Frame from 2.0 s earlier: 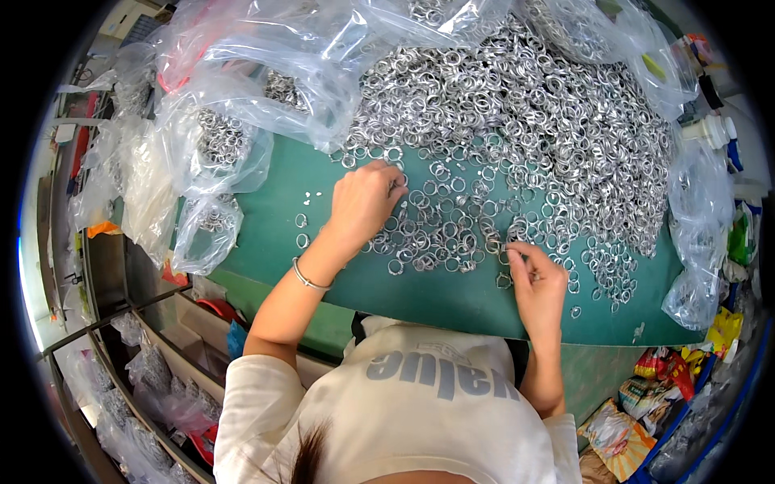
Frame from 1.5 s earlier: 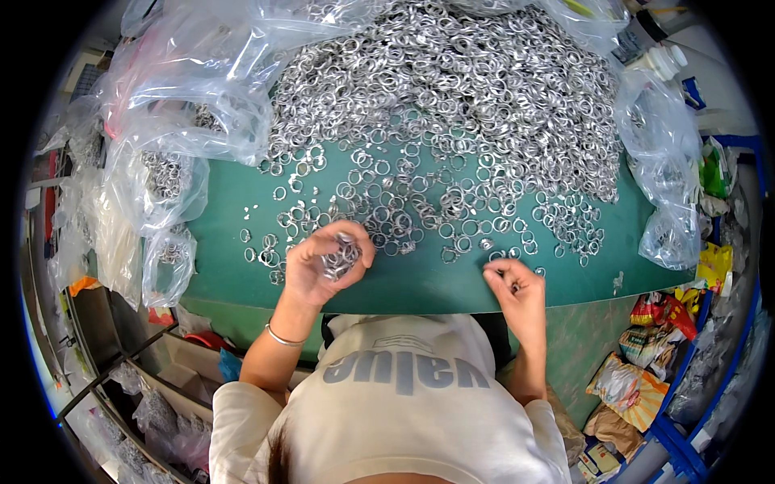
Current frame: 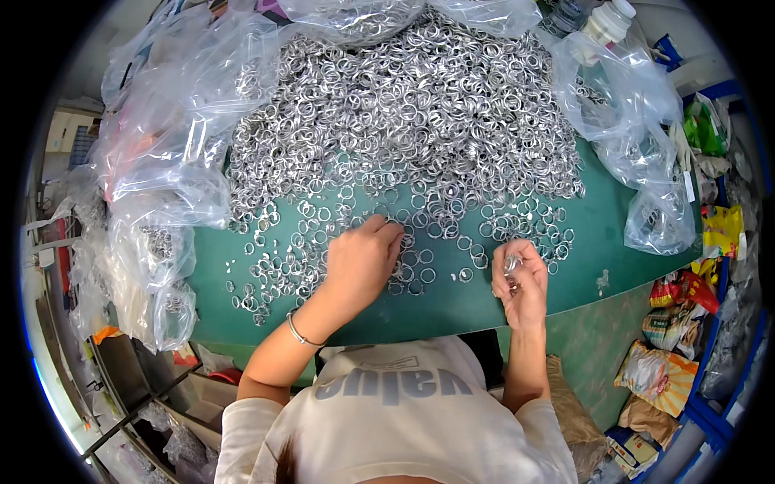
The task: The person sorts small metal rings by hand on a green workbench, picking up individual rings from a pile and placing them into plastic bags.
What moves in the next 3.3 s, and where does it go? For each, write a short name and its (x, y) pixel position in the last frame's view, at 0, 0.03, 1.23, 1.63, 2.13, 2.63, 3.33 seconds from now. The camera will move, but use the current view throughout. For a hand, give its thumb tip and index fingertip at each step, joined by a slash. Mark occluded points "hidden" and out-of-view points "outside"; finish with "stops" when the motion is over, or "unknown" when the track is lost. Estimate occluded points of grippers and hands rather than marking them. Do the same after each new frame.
left hand: (397, 239)/(397, 235) (397, 239)/(397, 235) (419, 250)/(428, 234) (419, 252)/(422, 246) (395, 266)/(403, 252) (359, 258)/(364, 247) (302, 283)/(302, 271)
right hand: (495, 260)/(498, 253) (498, 260)/(500, 252) (483, 270)/(475, 254) (487, 254)/(488, 239) (452, 245)/(450, 227) (437, 250)/(438, 240) (393, 250)/(388, 230)

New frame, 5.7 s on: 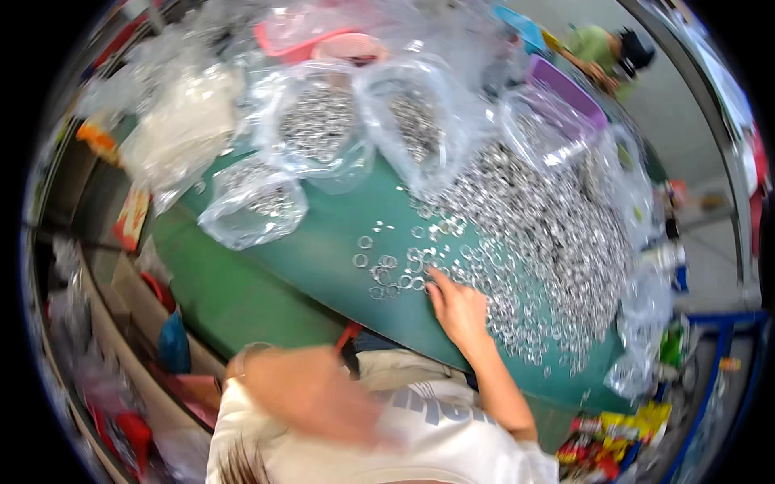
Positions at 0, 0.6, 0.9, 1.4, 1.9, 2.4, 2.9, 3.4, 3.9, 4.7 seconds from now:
handful of silver rings: hidden hidden hidden (403, 314) (427, 311) (461, 293) (456, 292) (482, 204) hidden hidden
left hand: (349, 429)/(378, 430) outside outside (428, 314)/(435, 313) (434, 285)/(449, 302) (448, 268)/(468, 268) (455, 262)/(465, 272) (484, 177)/(496, 179) (538, 125)/(538, 118) (372, 275)/(368, 252)
right hand: (429, 288)/(429, 270) (467, 297)/(474, 280) (492, 300)/(498, 289) (463, 267)/(472, 254) (493, 285)/(480, 282) (513, 296)/(479, 276) (512, 294)/(500, 281) (467, 303)/(460, 296) (482, 307)/(479, 300) (487, 291)/(481, 280)

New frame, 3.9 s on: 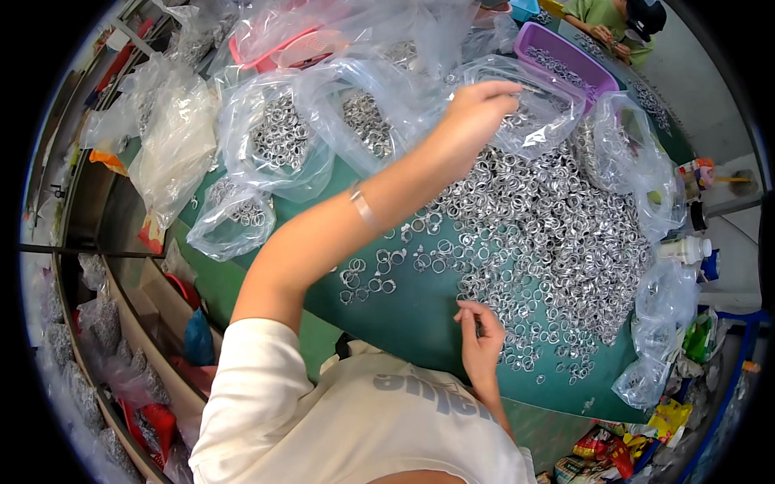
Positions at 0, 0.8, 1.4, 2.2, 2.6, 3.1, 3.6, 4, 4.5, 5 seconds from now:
silver metal ring: hidden (455, 295) (401, 295) (403, 301) (393, 299) hidden hidden hidden hidden hidden
left hand: (507, 102)/(513, 93) (346, 277)/(339, 256) (356, 308)/(356, 291) (363, 305)/(359, 278) (375, 313)/(377, 291) (334, 297)/(343, 304) (357, 304)/(350, 315) (382, 322)/(396, 317) (380, 305)/(385, 296) (367, 307)/(389, 297)
right hand: (462, 311)/(458, 304) (460, 297)/(454, 284) (403, 300)/(404, 283) (409, 305)/(412, 283) (401, 300)/(402, 288) (414, 290)/(419, 270) (379, 313)/(388, 279) (440, 325)/(444, 307) (464, 312)/(485, 292) (432, 330)/(440, 310)

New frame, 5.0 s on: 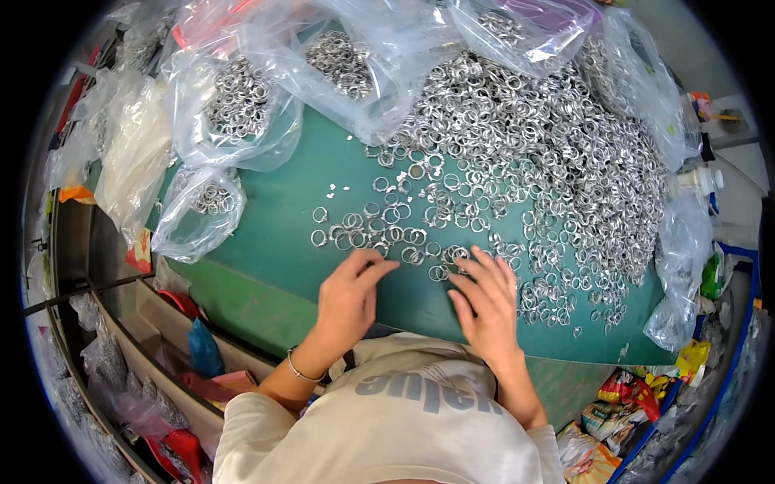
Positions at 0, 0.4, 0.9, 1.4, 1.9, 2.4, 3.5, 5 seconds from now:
handful of silver rings: hidden hidden hidden (473, 301) (471, 320) (494, 308) (523, 252) (463, 321)
silver metal ring: hidden hidden hidden (530, 328) (514, 313) hidden hidden hidden
left hand: (371, 281)/(396, 265) (421, 286)/(437, 265) (464, 303)/(479, 290) (476, 308)/(481, 296) (481, 313)/(493, 308) (505, 284)/(515, 288) (522, 238)/(531, 243) (482, 297)/(489, 303)
right hand: (452, 295)/(458, 270) (434, 305)/(445, 268) (542, 316)/(551, 312) (519, 333)/(529, 329) (506, 318)/(519, 301) (576, 306)/(585, 302) (556, 238)/(556, 232) (502, 218)/(510, 207)

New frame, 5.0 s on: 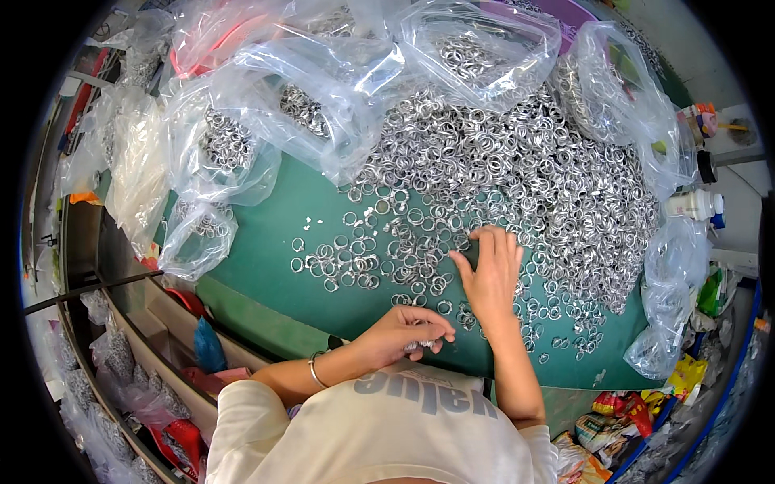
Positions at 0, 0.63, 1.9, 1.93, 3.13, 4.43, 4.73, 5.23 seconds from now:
handful of silver rings: (420, 345) hidden (389, 316) (390, 323) (398, 348) (367, 322) (355, 314) (392, 305)
silver metal ring: hidden hidden hidden hidden hidden hidden (447, 264) (435, 285)
left hand: (440, 324)/(447, 330) (418, 257)/(420, 242) (403, 292)/(398, 316) (399, 289)/(396, 318) (418, 331)/(434, 334) (393, 325)/(399, 321) (380, 317)/(387, 311) (415, 304)/(416, 285)
right hand: (468, 249)/(475, 238) (484, 257)/(488, 246) (453, 271)/(459, 268) (450, 272)/(454, 270) (448, 257)/(452, 241) (427, 285)/(428, 268) (440, 273)/(447, 249) (438, 295)/(435, 269)

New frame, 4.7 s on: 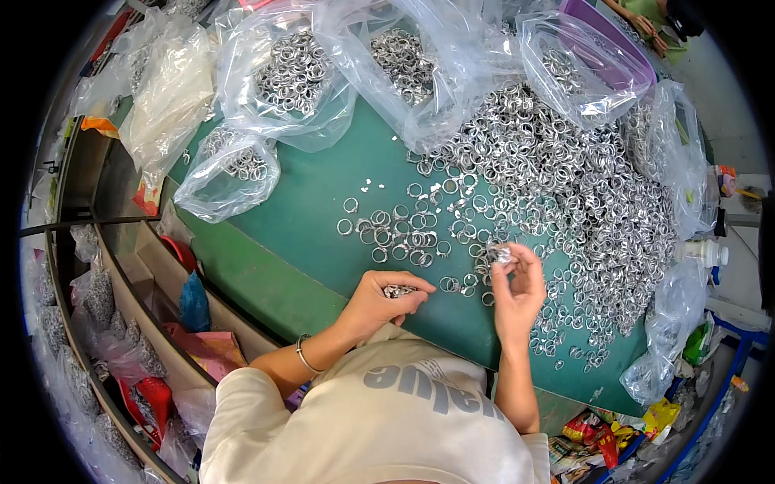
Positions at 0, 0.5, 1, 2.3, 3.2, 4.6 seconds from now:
handful of silver rings: (397, 290) (444, 287) (437, 279) (448, 326) (453, 326) (424, 310)
silver metal ring: (503, 255) (490, 274) (489, 276) (484, 311) (493, 319) hidden
left hand: (424, 298)/(431, 293) (466, 289)/(473, 271) (464, 278)/(467, 267) (468, 295)/(472, 305) (479, 316)/(490, 312) (433, 274)/(453, 292)
right hand: (493, 263)/(506, 241) (492, 283)/(492, 258) (481, 288)/(493, 265) (489, 311)/(484, 306) (496, 330)/(502, 322) (467, 268)/(482, 236)

